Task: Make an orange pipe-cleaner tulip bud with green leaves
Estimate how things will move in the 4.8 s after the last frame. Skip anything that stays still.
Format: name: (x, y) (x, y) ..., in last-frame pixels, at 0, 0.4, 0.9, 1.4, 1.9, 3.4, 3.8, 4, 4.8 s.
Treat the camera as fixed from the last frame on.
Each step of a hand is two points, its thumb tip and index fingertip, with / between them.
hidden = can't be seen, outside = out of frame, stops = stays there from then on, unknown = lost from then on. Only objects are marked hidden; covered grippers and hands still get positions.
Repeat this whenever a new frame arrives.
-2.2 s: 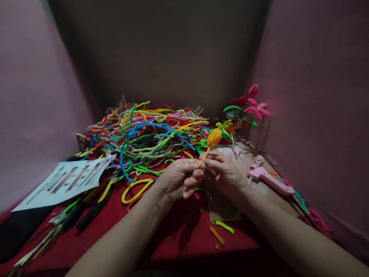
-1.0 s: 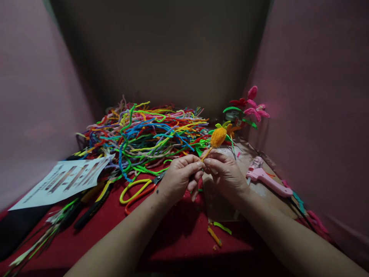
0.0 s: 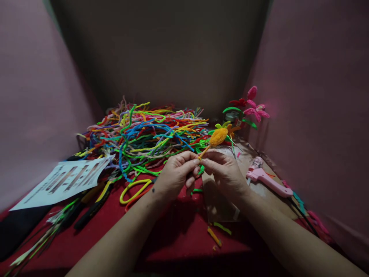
left hand: (201, 160)/(200, 165) (204, 163)/(201, 173) (198, 163)/(201, 166) (201, 162)/(200, 166) (202, 160)/(202, 170) (197, 168)/(202, 167) (201, 162)/(201, 165) (201, 163)/(199, 171) (193, 167)/(197, 168)

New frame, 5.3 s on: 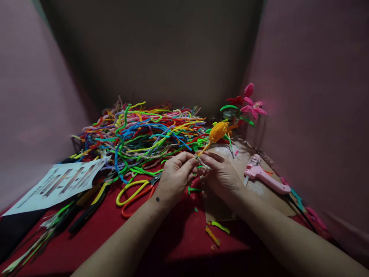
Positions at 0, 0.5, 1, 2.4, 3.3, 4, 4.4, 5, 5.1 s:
orange pipe-cleaner tulip bud on stem: (218, 132) (221, 138) (218, 134) (188, 144) (186, 147) (187, 147) (184, 141) (187, 143) (187, 142)
left hand: (200, 158)/(198, 165) (194, 164)/(201, 156) (200, 159)/(201, 163) (198, 165)/(195, 167) (196, 166)/(192, 170) (195, 168)/(191, 174) (197, 165)/(192, 169) stops
right hand: (202, 156)/(202, 154) (201, 157)/(200, 159) (200, 158)/(199, 154) (189, 174)/(188, 178) (189, 179)/(188, 181) (190, 181)/(190, 182) (191, 175)/(188, 177) (189, 177)/(188, 184) (189, 175)/(185, 180)

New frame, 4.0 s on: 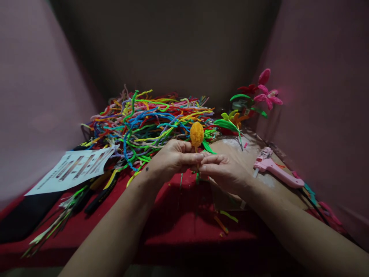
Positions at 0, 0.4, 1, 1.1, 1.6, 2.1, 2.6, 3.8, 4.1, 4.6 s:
orange pipe-cleaner tulip bud on stem: (197, 135) (194, 129) (197, 130) (197, 130) (197, 129) (190, 134) (191, 131) (195, 129) (200, 125) (195, 128)
left hand: (206, 157)/(201, 163) (208, 154)/(202, 158) (206, 153)/(203, 158) (207, 154)/(200, 159) (205, 153)/(198, 160) (203, 157)/(199, 163) (204, 156)/(201, 163) (205, 153)/(197, 162) (204, 148)/(202, 156) (202, 149)/(196, 158)
right hand: (200, 169)/(199, 170) (201, 164)/(198, 165) (199, 166)/(198, 172) (199, 164)/(195, 168) (200, 161)/(195, 164) (200, 168)/(195, 174) (198, 168)/(192, 173) (198, 165)/(194, 172) (200, 163)/(194, 170) (202, 162)/(193, 172)

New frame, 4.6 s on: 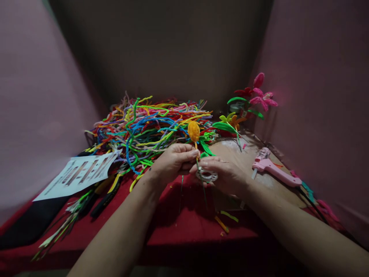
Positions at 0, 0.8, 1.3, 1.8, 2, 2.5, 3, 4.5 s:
orange pipe-cleaner tulip bud on stem: (194, 132) (218, 120) (234, 113) (235, 110) (237, 108) (245, 105) (247, 107) (253, 98)
thin green floral tape strip: (182, 185) (181, 189) (182, 190) (182, 194) (183, 193) (185, 190) (186, 188) hidden
left hand: (201, 152)/(195, 161) (195, 144)/(196, 150) (200, 148)/(195, 154) (206, 153)/(201, 155) (214, 152)/(212, 155) (219, 150)/(219, 145) (221, 136)/(217, 146) (212, 143)/(212, 146)
right hand: (201, 164)/(193, 173) (206, 154)/(207, 158) (217, 142)/(218, 145) (220, 140)/(220, 144) (221, 140)/(221, 145) (226, 138)/(226, 144) (226, 137)/(225, 141) (233, 132)/(233, 135)

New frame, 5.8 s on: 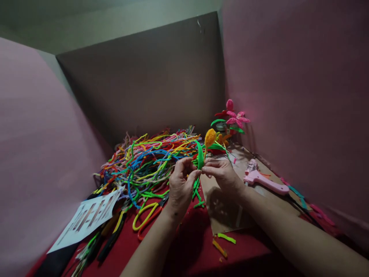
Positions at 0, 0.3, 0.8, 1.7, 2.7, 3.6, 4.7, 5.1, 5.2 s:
orange pipe-cleaner tulip bud on stem: (210, 138) (208, 141) (204, 139) (205, 143) (200, 138) (204, 140) (202, 139) (205, 141) (205, 141)
green pipe-cleaner leaf: (199, 154) (197, 155) (196, 156) (195, 154) (191, 152) (194, 153) (198, 159) stops
left hand: (199, 170)/(193, 162) (200, 172)/(190, 162) (202, 176)/(200, 172) (197, 177)/(199, 177) (196, 177)/(197, 173) (197, 176)/(197, 178) (198, 175)/(196, 177) (199, 175)/(196, 174) (198, 175)/(196, 172)
right hand: (202, 170)/(207, 176) (200, 173)/(207, 178) (200, 173)/(203, 175) (198, 172)/(199, 178) (198, 174)/(196, 174) (198, 172)/(199, 177) stops

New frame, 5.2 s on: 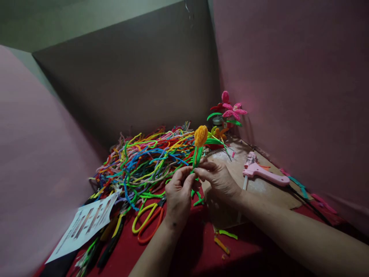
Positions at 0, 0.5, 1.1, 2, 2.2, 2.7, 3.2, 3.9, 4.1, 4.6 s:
orange pipe-cleaner tulip bud on stem: (201, 137) (199, 136) (192, 135) (194, 137) (200, 139) (203, 135) (207, 137) (204, 133) (206, 135) (207, 138)
green pipe-cleaner leaf: (197, 156) (194, 156) (188, 155) (201, 157) (204, 160) (209, 155) (209, 155) (197, 150) (194, 153) (193, 153)
left hand: (196, 173)/(193, 170) (195, 174)/(195, 175) (193, 172)/(192, 174) (194, 180)/(199, 178) (193, 182)/(199, 182) (194, 173)/(191, 175) (195, 179)/(197, 176) (195, 177)/(196, 179) (196, 175)/(201, 179) (193, 175)/(196, 180)
right hand: (195, 171)/(199, 175) (196, 169)/(199, 175) (194, 172)/(200, 182) (194, 180)/(191, 178) (195, 182)/(189, 178) (193, 173)/(195, 174) (194, 170)/(194, 173) (196, 176)/(193, 170) (194, 172)/(191, 170) (194, 170)/(191, 171)

